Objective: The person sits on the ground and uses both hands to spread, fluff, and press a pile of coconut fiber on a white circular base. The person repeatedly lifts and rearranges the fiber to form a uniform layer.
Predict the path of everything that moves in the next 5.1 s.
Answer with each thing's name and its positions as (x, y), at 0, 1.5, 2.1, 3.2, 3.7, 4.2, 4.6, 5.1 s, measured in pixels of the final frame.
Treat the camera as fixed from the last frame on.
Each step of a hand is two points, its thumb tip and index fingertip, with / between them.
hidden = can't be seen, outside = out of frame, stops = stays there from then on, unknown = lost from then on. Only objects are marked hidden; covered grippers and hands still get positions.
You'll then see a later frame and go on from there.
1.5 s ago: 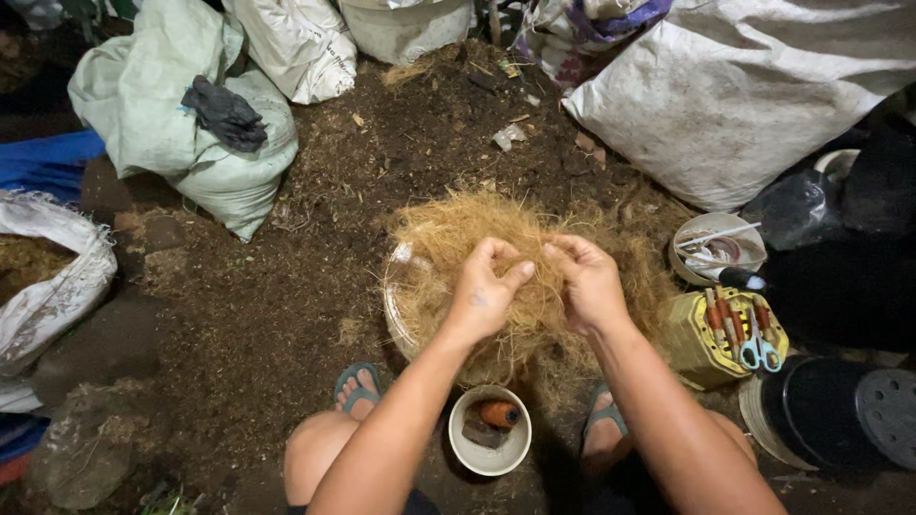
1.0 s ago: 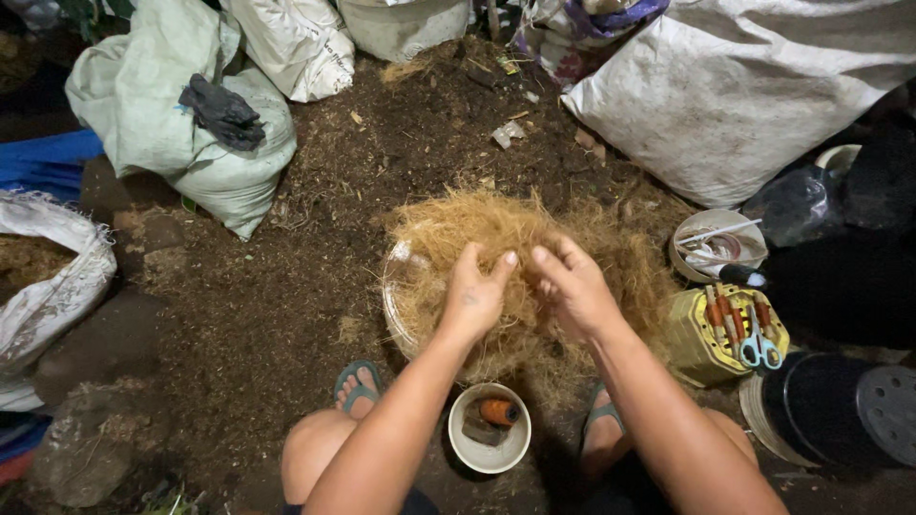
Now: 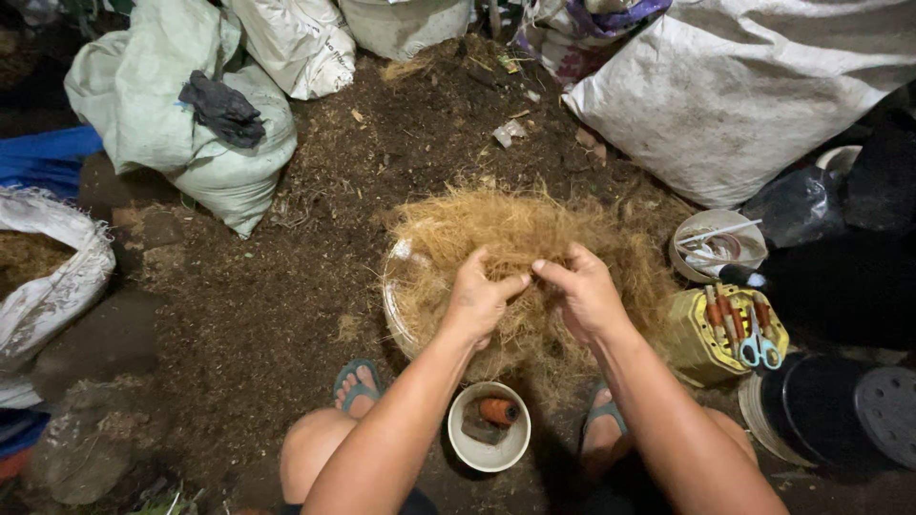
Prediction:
golden coconut fiber pile: (498, 269) (486, 269) (482, 268) (469, 282) (472, 285) (478, 288) (466, 276) (470, 278)
left hand: (531, 272)/(516, 242) (498, 248)/(484, 240) (491, 256)/(483, 246) (414, 239)/(415, 233) (408, 243)/(380, 232) (398, 271)/(381, 240) (408, 312)/(418, 285) (440, 313)/(437, 274)
right hand: (543, 264)/(539, 244) (538, 262)/(538, 260) (518, 248)/(514, 226) (422, 267)/(435, 217) (413, 289)/(434, 219) (420, 276)/(437, 224) (432, 325)/(440, 273) (461, 361)/(448, 323)

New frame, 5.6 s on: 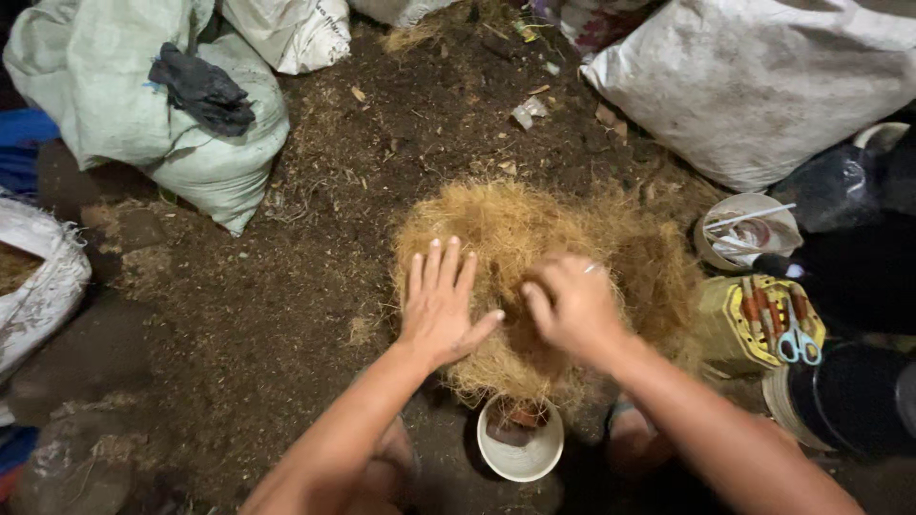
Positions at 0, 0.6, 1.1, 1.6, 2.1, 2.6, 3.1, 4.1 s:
left hand: (499, 312)/(467, 250) (532, 294)/(487, 265) (522, 273)/(512, 275) (495, 257)/(484, 229) (492, 284)/(486, 272) (487, 270)/(450, 263) (497, 277)/(454, 258) (468, 283)/(455, 278)
right hand: (524, 286)/(528, 272) (573, 270)/(571, 258) (573, 251)/(575, 231) (534, 272)/(550, 219) (512, 276)/(538, 224) (500, 289)/(500, 283) (509, 285)/(506, 284) (505, 284)/(507, 262)

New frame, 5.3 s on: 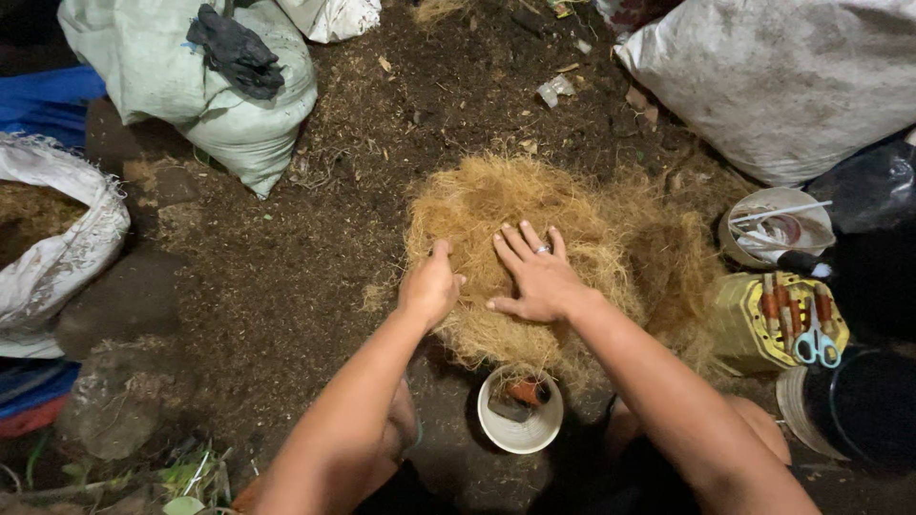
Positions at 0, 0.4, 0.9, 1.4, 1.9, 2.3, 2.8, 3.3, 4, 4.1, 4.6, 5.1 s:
left hand: (461, 280)/(447, 249) (471, 293)/(446, 261) (461, 314)/(444, 272) (450, 294)/(430, 328) (444, 286)/(438, 298) (439, 271)/(431, 285) (432, 267)/(429, 282) (419, 279)/(416, 292) (443, 263)/(431, 254) (447, 267)/(434, 263) (451, 260)/(421, 253) (445, 255)/(399, 253)
right hand: (491, 305)/(495, 235) (476, 284)/(465, 256) (481, 303)/(481, 253) (488, 274)/(478, 238) (475, 306)/(470, 258) (476, 303)/(471, 250) (478, 303)/(474, 255) (478, 302)/(477, 253) (477, 300)/(470, 251) (479, 299)/(475, 247) (478, 303)/(474, 251) (479, 274)/(482, 231)

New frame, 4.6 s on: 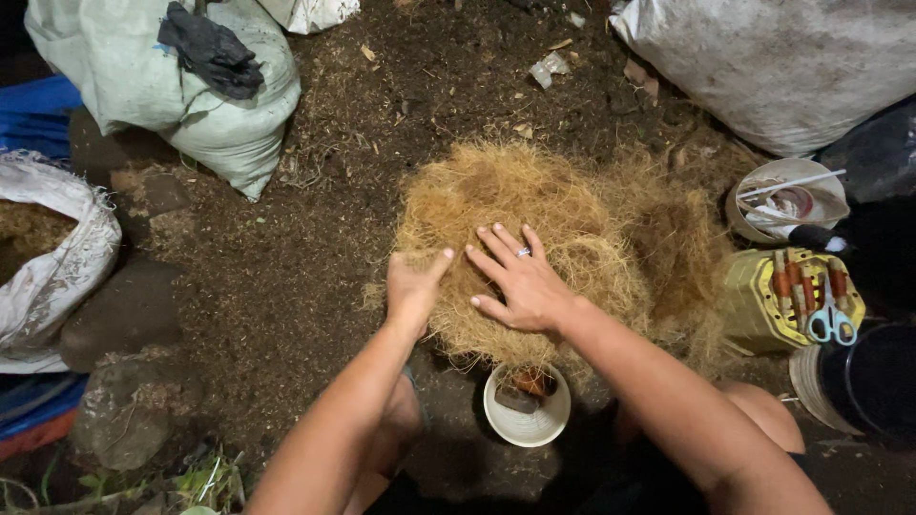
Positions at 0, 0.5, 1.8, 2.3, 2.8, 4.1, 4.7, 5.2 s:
golden coconut fiber pile: (512, 252) (512, 253) (514, 243) (515, 237) (522, 237) (488, 243) (495, 237) (502, 242)
left hand: (447, 256)/(416, 251) (440, 252)/(393, 251) (488, 258)/(461, 216) (478, 259)/(447, 212) (531, 293)/(515, 233) (520, 245)/(489, 200) (522, 246)/(493, 199) (539, 227)/(505, 184)
right hand: (475, 301)/(469, 247) (475, 271)/(476, 226) (471, 226)/(467, 180) (502, 206)/(511, 155) (538, 293)/(544, 220) (487, 180)/(486, 163) (490, 172)/(504, 172) (515, 183)/(522, 182)

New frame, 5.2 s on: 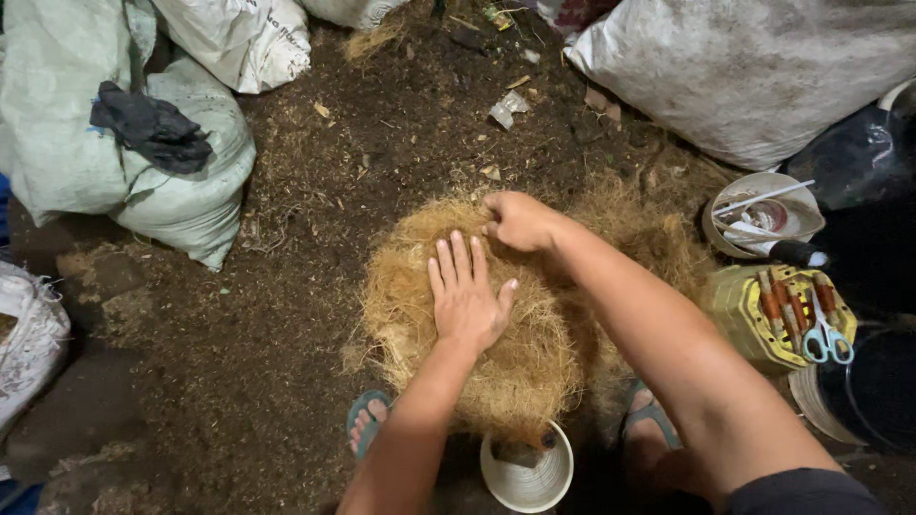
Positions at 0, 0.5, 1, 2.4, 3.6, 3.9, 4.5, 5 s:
darker brown coconut fiber clump: (640, 250) (640, 250) (640, 250) (633, 267) (614, 275) (611, 271) (661, 258) (631, 258)
left hand: (512, 275)/(472, 234) (529, 278)/(486, 230) (549, 298)/(491, 235) (495, 281)/(460, 243) (482, 315)/(436, 272) (493, 316)/(445, 271) (542, 318)/(494, 261) (532, 330)/(488, 273)
right hand: (483, 230)/(490, 228) (523, 245)/(529, 242) (504, 220)/(516, 219) (714, 276)/(717, 279) (676, 249)/(704, 234) (667, 265)/(674, 260) (724, 250)/(719, 231) (612, 310)/(609, 278)

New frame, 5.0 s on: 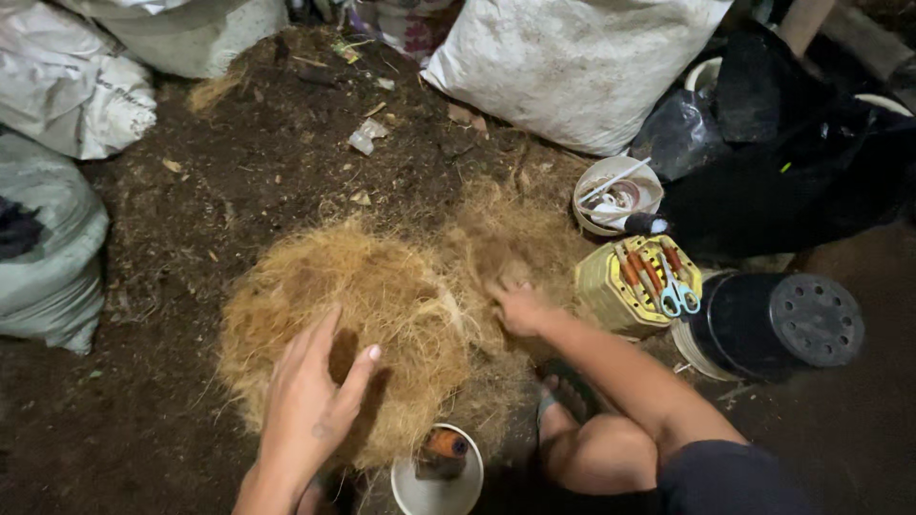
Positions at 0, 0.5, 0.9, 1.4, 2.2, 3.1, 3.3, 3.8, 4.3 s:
darker brown coconut fiber clump: (508, 257) (515, 267) (500, 270) (500, 275) (518, 277) (495, 295) (465, 323) (519, 286) (490, 310)
small brown coconut fiber tuft: hidden hidden hidden hidden hidden hidden hidden (193, 319) (374, 305)
left hand: (372, 349)/(327, 304) (388, 340)/(344, 300) (406, 339)/(373, 293) (441, 367)/(414, 321) (523, 306)/(528, 254) (448, 239)/(431, 214) (375, 247)/(357, 215) (178, 321)/(164, 292) (355, 317)/(338, 297)
right hand: (496, 310)/(488, 281) (518, 304)/(540, 270) (519, 276)/(538, 253) (505, 272)/(518, 270) (544, 297)/(540, 233) (487, 269)/(479, 246) (463, 266)/(468, 248) (528, 231)/(535, 218) (388, 306)/(374, 295)

